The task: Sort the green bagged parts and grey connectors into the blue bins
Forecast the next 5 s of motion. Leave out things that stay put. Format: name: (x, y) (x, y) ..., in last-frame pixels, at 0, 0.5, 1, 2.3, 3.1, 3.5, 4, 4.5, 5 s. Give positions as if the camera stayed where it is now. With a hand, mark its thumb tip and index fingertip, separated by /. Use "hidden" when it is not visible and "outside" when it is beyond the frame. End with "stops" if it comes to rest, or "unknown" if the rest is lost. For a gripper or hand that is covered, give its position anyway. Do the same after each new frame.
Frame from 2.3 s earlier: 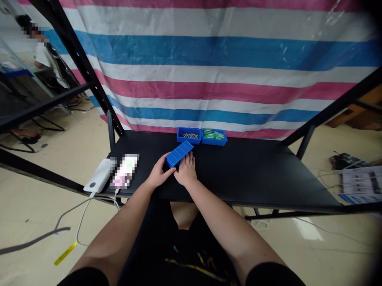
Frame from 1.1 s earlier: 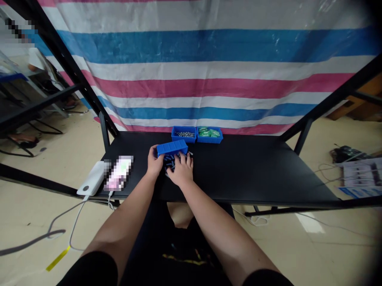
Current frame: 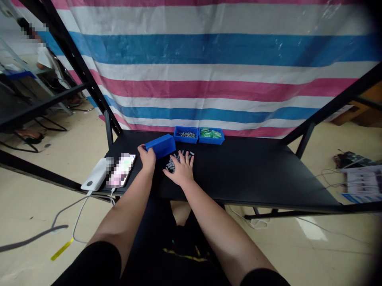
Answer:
blue plastic bin: (161, 146) (153, 137) (157, 133) stops
blue plastic bin: (186, 134) (186, 134) (186, 134) (194, 147) (192, 149) (191, 149) (189, 150) (191, 149) (198, 149)
pile of grey connectors: (172, 164) (183, 162) stops
pile of small silver connectors: (187, 134) (187, 134) (187, 134) (194, 147) (193, 150) (191, 151) (186, 153) (187, 156) (187, 159)
left hand: (150, 147)/(146, 144) (151, 132)/(143, 127) (179, 138)/(178, 134) (186, 171)/(179, 155) (189, 170)/(180, 150) (189, 169)/(179, 149) (188, 168)/(177, 152) (188, 167)/(180, 152) (188, 168)/(183, 153)
right hand: (164, 170)/(170, 156) (165, 169)/(170, 156) (167, 167)/(172, 156) (203, 147)/(207, 150) (205, 150)/(206, 155) (201, 152)/(203, 156) (195, 155)/(198, 158) (196, 157)/(200, 160) (202, 157)/(206, 160)

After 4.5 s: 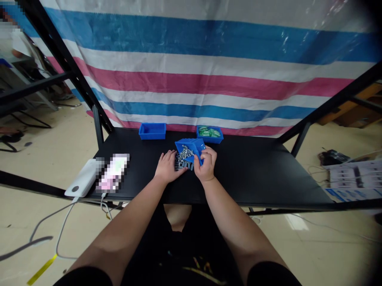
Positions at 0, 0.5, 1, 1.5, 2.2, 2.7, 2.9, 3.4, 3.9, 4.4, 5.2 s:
blue plastic bin: (190, 149) (197, 148) (201, 148) (206, 143) (189, 135) (179, 137) (178, 137) (182, 131) stops
right hand: (196, 157)/(200, 160) (202, 157)/(206, 161) (206, 158)/(210, 161) (207, 154)/(211, 156) (203, 125)/(205, 132) (185, 137)/(191, 129) (179, 142)/(180, 138) (183, 135)/(185, 131) (218, 137)/(221, 135) (215, 137)/(218, 138) (217, 140)/(221, 142)

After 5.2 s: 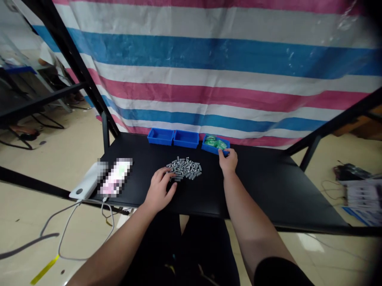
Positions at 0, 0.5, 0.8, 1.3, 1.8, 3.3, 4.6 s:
blue plastic bin: (216, 145) (220, 155) (212, 163) (211, 160) (208, 159) (224, 154) (230, 159)
bunch of green bagged parts: (215, 144) (220, 152) (212, 161) (208, 160) (199, 166) stops
left hand: (174, 183)/(175, 176) (157, 198)/(158, 197) (160, 194)/(159, 188) (187, 183)/(181, 163) (196, 185)/(191, 162) (187, 180)/(184, 168) (114, 206)/(99, 193)
right hand: (221, 150)/(225, 151) (224, 159)/(229, 161) (216, 170)/(234, 161) (211, 172)/(228, 157) (203, 182)/(218, 159) (219, 169)/(235, 167) (230, 167)/(241, 171)

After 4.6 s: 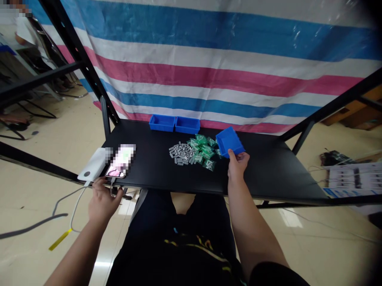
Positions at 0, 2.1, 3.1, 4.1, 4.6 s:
blue plastic bin: (230, 143) (242, 148) (240, 148) stops
right hand: (230, 150)/(240, 154) (244, 155)/(255, 160) (244, 157)/(255, 160) (217, 166)/(219, 159) (212, 169)/(210, 162)

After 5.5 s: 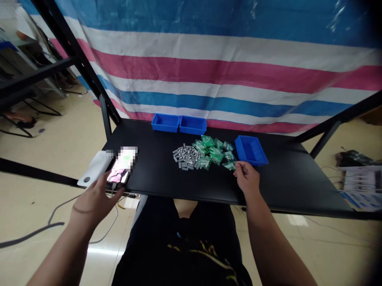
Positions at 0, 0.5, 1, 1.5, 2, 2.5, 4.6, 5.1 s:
single green parts bag: (229, 166) (230, 166) (230, 167) (230, 167) (230, 167) (230, 167) (231, 158) (230, 163)
left hand: (122, 187)/(110, 171) (128, 177)/(114, 163) (129, 178)/(113, 163) (129, 178)/(114, 163) (128, 178)/(112, 163) (128, 178)/(124, 166) (154, 170)/(154, 157) (172, 177)/(174, 167)
right hand: (236, 164)/(234, 163) (236, 164)/(235, 164) (236, 164)/(234, 164) (236, 164)/(235, 164) (236, 164)/(235, 164) (236, 164)/(234, 164) (239, 164)/(238, 162) (241, 162)/(248, 156)

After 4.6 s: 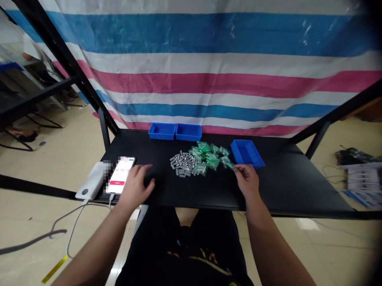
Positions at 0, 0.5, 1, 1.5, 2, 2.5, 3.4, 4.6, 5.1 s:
blue plastic bin: (247, 153) (248, 152) (225, 138) (217, 137) stops
bunch of green bagged parts: (208, 157) (208, 157) (208, 157) (207, 157) (206, 156) (213, 155) (189, 163) (193, 164) (193, 163)
left hand: (151, 178)/(151, 165) (170, 185)/(171, 174) (170, 185)/(171, 175) (171, 186)/(172, 172) (172, 187)/(172, 172) (172, 188)/(172, 172) (176, 180)/(163, 155) (180, 171)/(179, 158) (179, 170)/(178, 158)
right hand: (236, 169)/(234, 167) (237, 167)/(243, 161) (234, 146)/(234, 143) (206, 166)/(215, 152) (212, 160)/(215, 158) (221, 156)/(222, 155) (202, 174)/(212, 154) (216, 150)/(222, 139) (217, 146)/(223, 137)

